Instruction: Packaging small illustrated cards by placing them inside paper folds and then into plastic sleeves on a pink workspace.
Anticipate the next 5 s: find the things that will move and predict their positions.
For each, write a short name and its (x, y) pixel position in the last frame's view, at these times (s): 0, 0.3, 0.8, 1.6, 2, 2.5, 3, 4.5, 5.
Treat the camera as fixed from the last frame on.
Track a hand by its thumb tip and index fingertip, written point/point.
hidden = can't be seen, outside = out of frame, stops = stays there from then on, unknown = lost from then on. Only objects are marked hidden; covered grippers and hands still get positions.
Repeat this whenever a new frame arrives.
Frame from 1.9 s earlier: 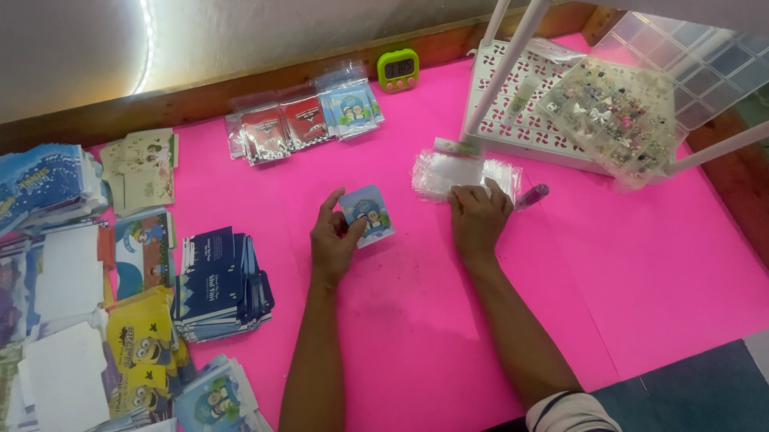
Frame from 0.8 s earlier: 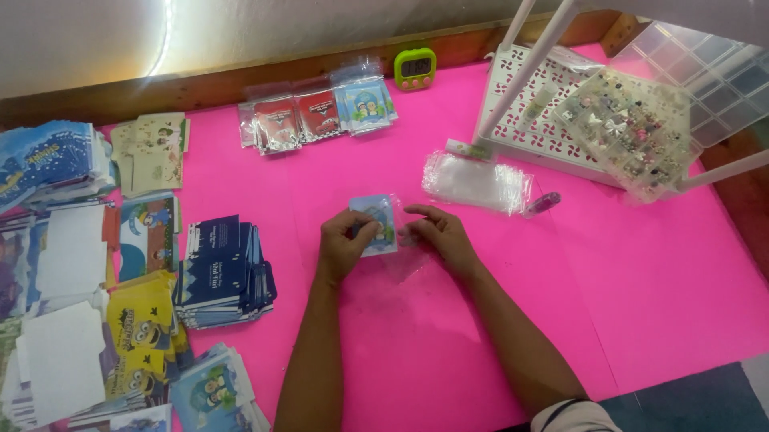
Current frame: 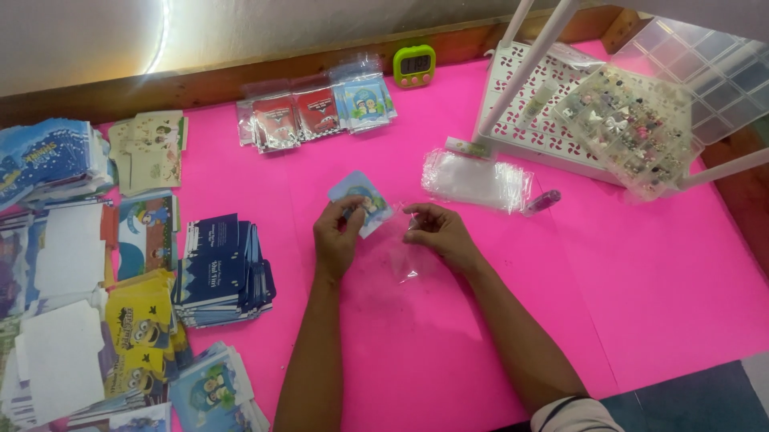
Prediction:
light blue illustrated paper envelope: (361, 203) (374, 216) (378, 208) (352, 197) (358, 206) (363, 218) (362, 223) (392, 245) (398, 243)
clear plastic sleeve: (406, 250) (410, 244) (370, 250) (391, 257) (389, 265) (399, 268) (398, 269) (400, 257) (402, 256)
left hand: (359, 211)/(363, 203) (381, 220)/(380, 216) (382, 221)/(382, 221) (349, 207)/(329, 183) (357, 213)/(333, 185) (354, 224)/(348, 197) (351, 215)/(348, 194) (375, 218)/(381, 218) (384, 227)/(380, 217)
right hand: (401, 239)/(404, 211) (401, 239)/(405, 209) (385, 240)/(386, 223) (388, 245)/(391, 228) (385, 252)/(385, 231) (387, 238)/(383, 231) (382, 241)/(379, 239) (390, 245)/(387, 224) (394, 238)/(400, 207)

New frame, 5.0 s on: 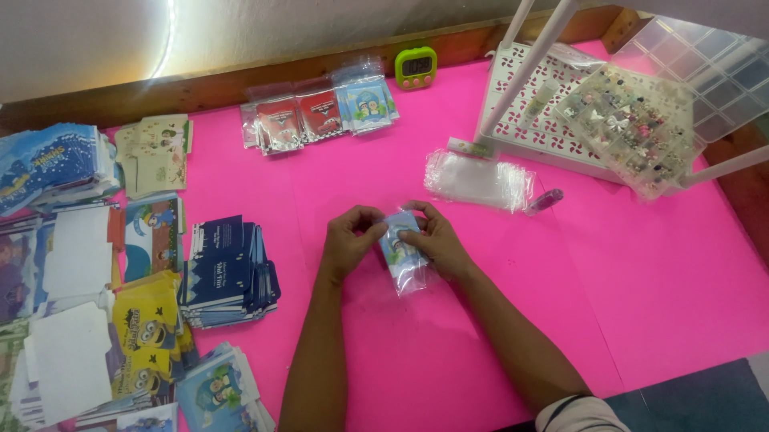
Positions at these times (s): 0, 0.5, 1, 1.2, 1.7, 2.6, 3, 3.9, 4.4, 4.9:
light blue illustrated paper envelope: (401, 242) (408, 257) (402, 245) (397, 236) (399, 240) (397, 235) (391, 209) (355, 104) (367, 98) (366, 88)
clear plastic sleeve: (405, 256) (407, 254) (400, 241) (395, 232) (396, 236) (393, 230) (389, 204) (352, 98) (365, 91) (364, 81)
left hand: (387, 227)/(384, 216) (393, 233)/(389, 226) (387, 224)/(384, 218) (379, 218)/(378, 212) (382, 221)/(380, 209) (379, 219)/(377, 210) (364, 210)/(331, 178) (343, 113)/(340, 93) (369, 103)/(360, 95) (397, 118)/(399, 110)

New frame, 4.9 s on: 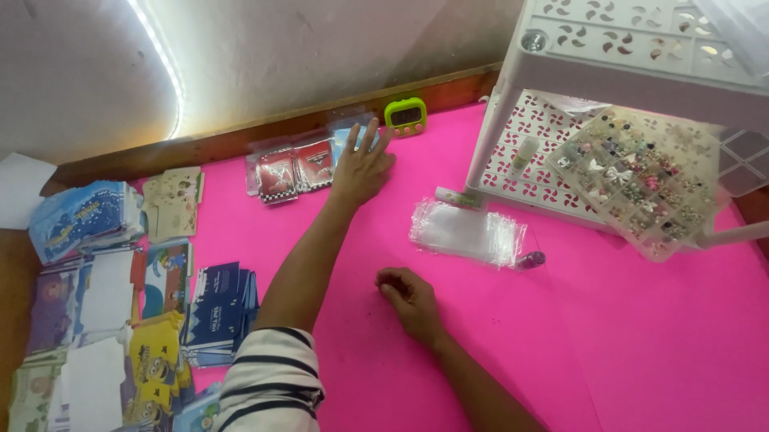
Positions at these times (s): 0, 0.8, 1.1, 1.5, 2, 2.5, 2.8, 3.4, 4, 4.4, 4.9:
clear plastic sleeve: (351, 133) (348, 150) stops
light blue illustrated paper envelope with white reverse: (201, 415) (201, 415) (197, 428) (198, 425) (371, 258) (382, 266) (385, 280) (373, 289) (376, 286) (378, 286) (383, 289)
left hand: (385, 166)/(387, 158) (325, 312)/(322, 307) (242, 427)/(215, 424) (232, 431)/(222, 405) (338, 263)/(326, 243) (357, 268)/(359, 250) (363, 268)/(366, 259) (353, 262)/(357, 256) (364, 264)/(373, 259) (378, 265)/(384, 261) (379, 269)/(387, 262)
right hand: (383, 285)/(378, 275) (377, 290)/(372, 279) (375, 289)/(370, 278) (377, 283)/(372, 273) (399, 265)/(407, 240) (405, 269)/(425, 242) (408, 265)/(429, 240) (407, 274)/(396, 265) (402, 277)/(394, 266) stops

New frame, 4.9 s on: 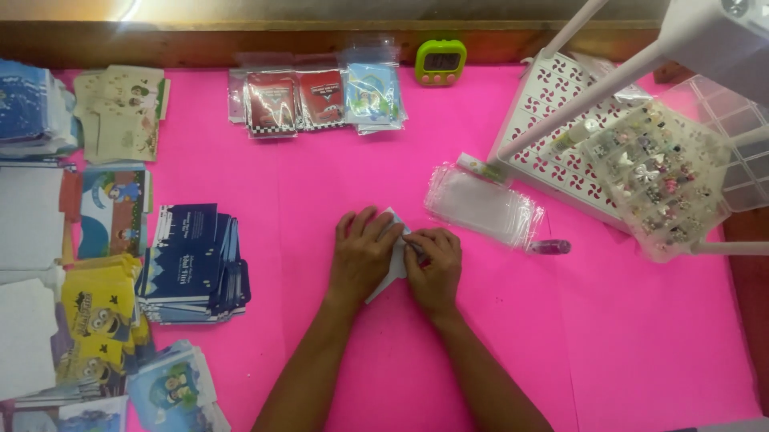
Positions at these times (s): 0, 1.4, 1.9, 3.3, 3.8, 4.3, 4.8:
light blue illustrated paper envelope with white reverse: (394, 257) (397, 257) (401, 254) (400, 267) (400, 267) (393, 267) (383, 275)
purple glue stick: (550, 247) (562, 249) (507, 235) (421, 222) (430, 246) (447, 255) (397, 228)
left hand: (390, 234)/(400, 228) (386, 234)/(395, 224) (385, 241)/(407, 235) (392, 252)/(406, 224) (393, 251)/(405, 225) (374, 248)/(389, 210) (374, 247)/(375, 196)
right hand: (410, 245)/(406, 238) (544, 242)/(613, 253) (497, 237)/(525, 217) (416, 231)/(425, 207) (428, 254)/(434, 230) (439, 264)/(457, 239) (389, 237)/(407, 213)

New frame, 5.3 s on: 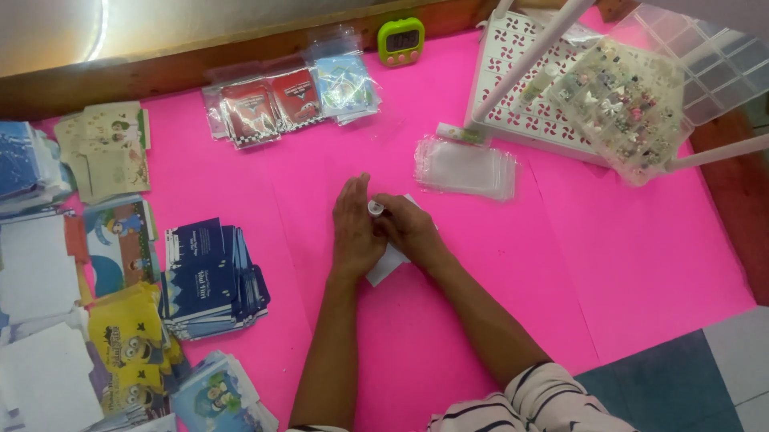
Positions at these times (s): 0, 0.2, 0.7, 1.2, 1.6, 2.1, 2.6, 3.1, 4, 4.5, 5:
light blue illustrated paper envelope with white reverse: (389, 253) (390, 249) (395, 235) (400, 232) (403, 232) (395, 236) (382, 235) (356, 215) (369, 213) (358, 213) (354, 214)
purple glue stick: (377, 212) (386, 201) (430, 183) (449, 184) (447, 185) (447, 192) stops
left hand: (376, 227)/(365, 177) (375, 228)/(366, 177) (373, 223)/(377, 180) (397, 221)/(417, 199) (385, 219)/(393, 198) (384, 231)/(364, 215) (339, 217)/(333, 209) (344, 222)/(330, 207) (374, 216)/(359, 194) (369, 216)/(370, 193) (365, 222)/(374, 189)
right hand: (378, 218)/(376, 198) (383, 210)/(385, 189) (417, 190)/(440, 167) (441, 195)/(453, 175) (437, 195)/(450, 180) (438, 210)/(463, 184) (389, 258)/(396, 234) (371, 214)/(384, 184) (387, 212)/(385, 188) (384, 223)/(389, 196) (397, 220)/(393, 198)

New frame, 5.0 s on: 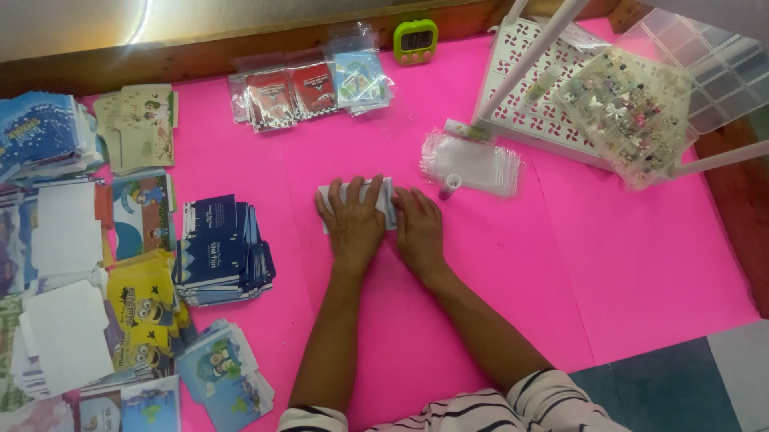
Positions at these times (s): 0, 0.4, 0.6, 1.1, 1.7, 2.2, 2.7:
light blue illustrated paper envelope with white reverse: (359, 203) (359, 204) (361, 205) (370, 204) (378, 204) (379, 207) (381, 213)
left hand: (370, 211)/(379, 179) (366, 209)/(375, 188) (330, 206)/(324, 186) (341, 199)/(336, 180) (356, 200)/(356, 182) (361, 206)/(356, 183) (373, 204)/(367, 178)
right hand: (400, 211)/(397, 189) (395, 214)/(393, 199) (393, 214)/(389, 205) (400, 219)/(377, 193) (405, 208)/(394, 185) (397, 210)/(390, 188) (398, 218)/(397, 185)

